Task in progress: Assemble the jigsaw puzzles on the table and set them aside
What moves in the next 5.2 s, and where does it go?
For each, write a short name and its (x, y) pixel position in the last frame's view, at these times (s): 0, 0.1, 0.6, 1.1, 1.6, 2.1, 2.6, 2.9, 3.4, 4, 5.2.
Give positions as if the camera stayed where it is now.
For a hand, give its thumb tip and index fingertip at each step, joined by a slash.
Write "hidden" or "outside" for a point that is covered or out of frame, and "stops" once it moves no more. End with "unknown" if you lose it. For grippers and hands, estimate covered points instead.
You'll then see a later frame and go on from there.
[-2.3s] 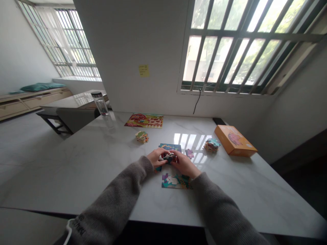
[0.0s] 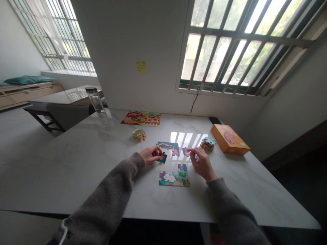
teal and purple puzzle piece: (162, 158) (163, 156) (163, 155) (166, 153) (155, 175) (154, 179) (155, 182) (156, 181) (155, 180) (153, 181) (153, 181)
blue-teal puzzle piece: (199, 161) (199, 162) (200, 162) (200, 162) (200, 162) (200, 162) (200, 162) (200, 162) (200, 162) (200, 162) (161, 160)
left hand: (162, 158)/(161, 154) (163, 156)/(162, 152) (162, 149)/(161, 146) (165, 158)/(167, 147) (155, 181)/(158, 167) (152, 184)/(158, 173) (153, 184)/(158, 172) (153, 184)/(157, 171) (155, 184)/(159, 171) (155, 184)/(159, 170) (161, 167)/(158, 157)
right hand: (191, 153)/(186, 153) (185, 154)/(179, 153) (166, 154)/(165, 151) (170, 153)/(170, 152) (173, 156)/(169, 154) (167, 186)/(159, 183) (166, 189)/(158, 181) (166, 189)/(158, 181) (173, 185)/(165, 177) (201, 166)/(200, 162) (167, 163)/(166, 154)

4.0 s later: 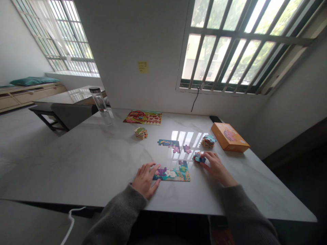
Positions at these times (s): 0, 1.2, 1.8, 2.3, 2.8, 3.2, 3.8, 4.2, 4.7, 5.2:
blue-teal puzzle piece: (200, 159) (162, 156) (163, 159) (155, 156) stops
orange and green puzzle piece: hidden (199, 157) (199, 157) (199, 157) (199, 157) (199, 157) (192, 156) (169, 164) (157, 162) (146, 172)
left hand: (157, 179)/(160, 166) (163, 163)/(159, 154) (163, 164)/(164, 152) (154, 161)/(157, 151) (153, 162)/(154, 149) (152, 160)/(155, 151) (158, 159)/(161, 152) (165, 170)/(167, 162) (156, 168)/(158, 164) (143, 178)/(148, 174)
right hand: (201, 162)/(200, 158) (168, 159)/(167, 150) (168, 158)/(169, 158) (174, 157)/(171, 156) (199, 155)/(197, 153) (201, 160)/(199, 158) (193, 160)/(193, 154) (170, 168)/(169, 161) (174, 168)/(170, 166) (169, 180)/(165, 179)

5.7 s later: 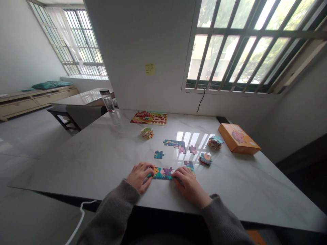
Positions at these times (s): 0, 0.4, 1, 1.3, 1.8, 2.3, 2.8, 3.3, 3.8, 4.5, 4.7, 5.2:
navy puzzle piece with orange moon: (206, 158) (206, 158) (206, 158) (205, 158) (206, 158) (177, 156) (169, 157) (166, 159) (171, 155) (159, 141) stops
left hand: (150, 177)/(153, 176) (152, 177)/(156, 174) (154, 176)/(156, 168) (153, 175)/(155, 163) (153, 176)/(156, 164) (168, 156)/(168, 151) (170, 153)/(169, 153) (171, 154)/(166, 155) (171, 161)/(173, 151) (158, 143)/(162, 142) stops
right hand: (175, 179)/(171, 179) (175, 179)/(171, 179) (190, 169)/(185, 164) (210, 160)/(207, 157) (209, 162)/(209, 159) (179, 163)/(177, 152) (178, 157)/(177, 148) (171, 161)/(173, 165) (175, 155)/(177, 162) (177, 158)/(174, 158) (177, 160)/(173, 159) (170, 154)/(167, 150)

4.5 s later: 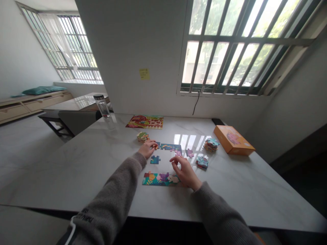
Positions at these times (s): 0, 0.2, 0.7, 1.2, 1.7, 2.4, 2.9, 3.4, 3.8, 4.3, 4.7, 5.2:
navy puzzle piece with orange moon: (155, 146) (156, 146) (156, 146) (157, 146) (158, 147) (158, 146) (157, 147) (144, 157) stops
turquoise patterned puzzle piece: (202, 161) (202, 161) (202, 161) (202, 161) (202, 161) (202, 161) (202, 161) (202, 161) (202, 161) (202, 160) (202, 160) (169, 160)
left hand: (154, 147)/(158, 146) (155, 147)/(158, 146) (155, 147)/(159, 147) (156, 150)/(160, 148) (158, 151)/(161, 149) (158, 151)/(161, 150) (156, 150)/(157, 147) (141, 160)/(143, 159) (154, 163)/(157, 163) (156, 164)/(159, 164) (155, 164)/(160, 164) (165, 167)/(165, 152)
right hand: (173, 163)/(170, 163) (173, 164)/(169, 164) (167, 158)/(164, 155) (165, 158)/(163, 151) (165, 158)/(164, 151) (166, 158)/(163, 152) (166, 158)/(163, 151) (166, 158)/(163, 152) (177, 154)/(173, 147) (203, 164)/(204, 160) (204, 164)/(205, 159) (171, 165)/(169, 155)

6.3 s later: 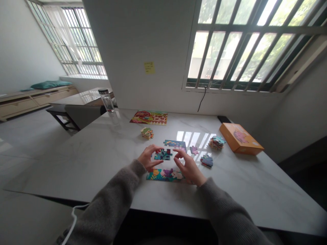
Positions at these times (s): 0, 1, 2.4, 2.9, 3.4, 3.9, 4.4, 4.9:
turquoise patterned puzzle piece: (165, 155) (169, 159) (185, 157) (172, 158) stops
pink-purple puzzle piece: (194, 150) (194, 150) (194, 150) (194, 150) (194, 150) (195, 149) (173, 154) (172, 154)
right hand: (175, 158)/(172, 151) (173, 158)/(174, 157) (189, 160)/(188, 154) (173, 162)/(172, 159) (195, 151)/(194, 148) (195, 150)/(195, 148) (176, 151)/(179, 152) (173, 154)/(172, 148)

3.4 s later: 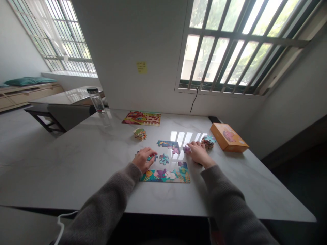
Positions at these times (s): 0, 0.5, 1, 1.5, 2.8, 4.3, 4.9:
pink-purple puzzle piece: (187, 150) (187, 149) (166, 155) (165, 154) (177, 155) (185, 156) (180, 156)
left hand: (154, 156)/(157, 156) (154, 156)/(157, 156) (160, 162)/(161, 147) (159, 158)/(162, 149) (157, 155)/(159, 153) (185, 192)/(191, 175) (183, 192)/(188, 178)
right hand: (188, 151)/(187, 147) (188, 149)/(188, 147) (169, 151)/(172, 152) (166, 155)/(166, 148) (181, 157)/(180, 154) (188, 160)/(187, 155) (184, 160)/(183, 158)

